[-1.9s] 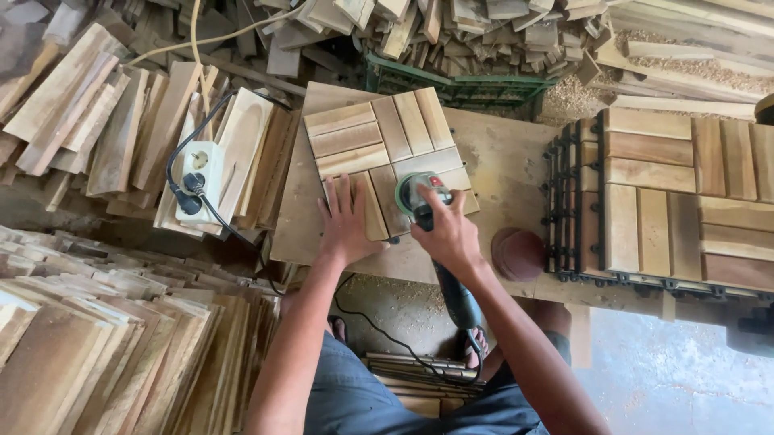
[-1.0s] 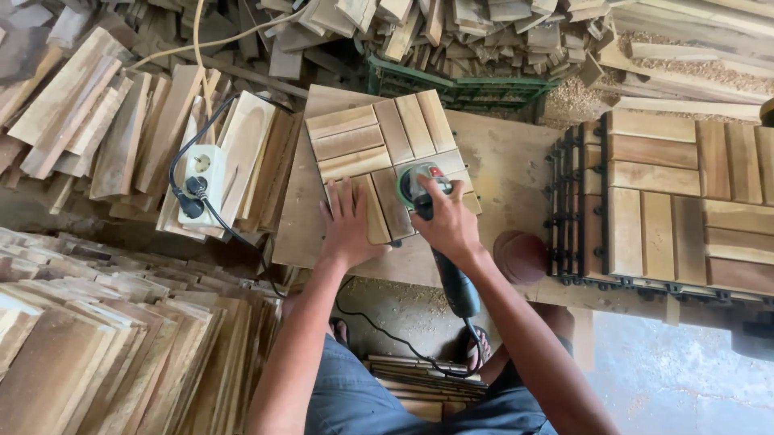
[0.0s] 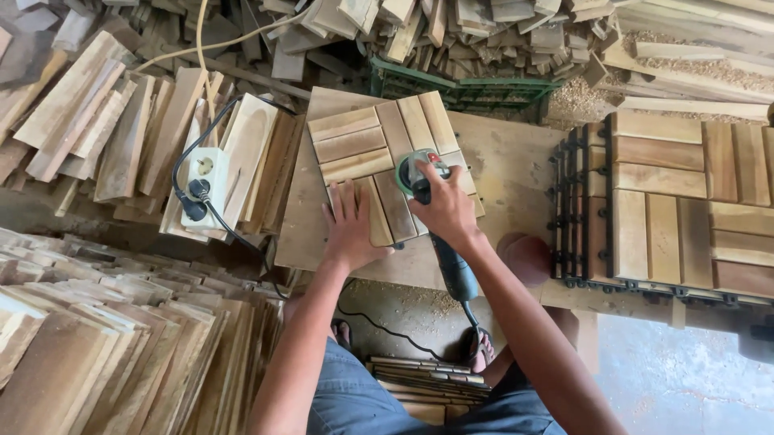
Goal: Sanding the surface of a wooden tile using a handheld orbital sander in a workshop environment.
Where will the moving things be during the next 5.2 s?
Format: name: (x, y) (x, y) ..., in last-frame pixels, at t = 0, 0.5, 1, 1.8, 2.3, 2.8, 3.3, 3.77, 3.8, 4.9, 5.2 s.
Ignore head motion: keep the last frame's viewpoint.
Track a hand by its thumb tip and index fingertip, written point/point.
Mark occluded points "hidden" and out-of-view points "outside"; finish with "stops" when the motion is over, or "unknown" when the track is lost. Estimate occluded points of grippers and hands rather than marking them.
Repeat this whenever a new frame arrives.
teal corded handheld sander: (441, 224) (485, 211) (442, 219) (453, 218) (476, 212) (467, 218) (465, 218) (492, 215) (492, 216) (466, 249) (503, 239)
right hand: (412, 205)/(418, 164) (464, 187)/(477, 149) (413, 201)/(416, 160) (426, 199)/(430, 160) (452, 189)/(462, 151) (442, 195)/(452, 157) (439, 195)/(447, 156) (471, 189)/(483, 153) (471, 189)/(484, 154) (437, 229)/(442, 189) (482, 211)/(494, 175)

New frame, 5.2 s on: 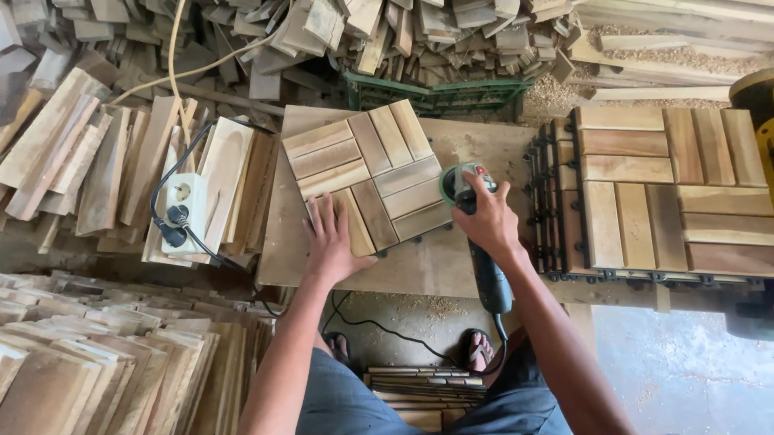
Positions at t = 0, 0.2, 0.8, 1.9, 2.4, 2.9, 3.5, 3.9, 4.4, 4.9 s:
teal corded handheld sander: (480, 238) (478, 243) (458, 259) (482, 258) (451, 274) (487, 260) (442, 278) (482, 267) (491, 251) (478, 262)
right hand: (457, 213)/(466, 177) (453, 220)/(462, 183) (429, 241)/(434, 203) (455, 235)/(463, 198) (420, 255)/(424, 215) (463, 235)/(472, 199) (411, 262)/(412, 220) (452, 243)/(461, 204) (465, 226)/(479, 189) (450, 239)/(459, 200)

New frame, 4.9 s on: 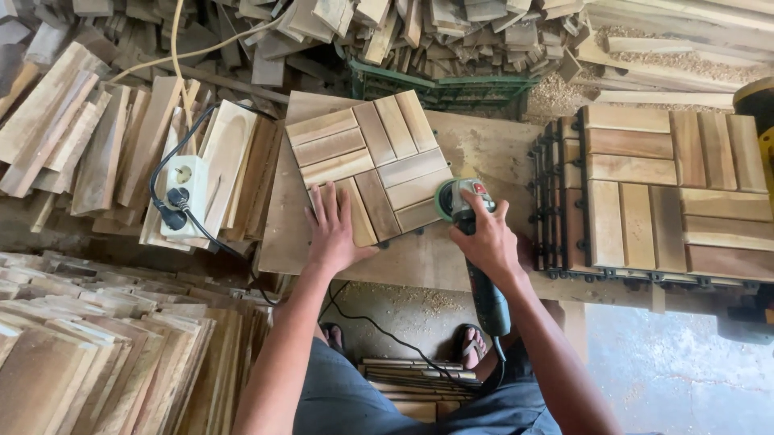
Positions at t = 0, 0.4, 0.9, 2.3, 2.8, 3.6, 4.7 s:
teal corded handheld sander: (479, 257) (447, 269) (484, 257) (437, 244) (475, 228) (467, 214) (455, 208)
right hand: (452, 233)/(463, 195) (414, 253)/(418, 210) (459, 230)/(471, 193) (405, 226)/(410, 185) (452, 202)/(465, 165) (445, 189)/(457, 152) (431, 185)/(442, 147)

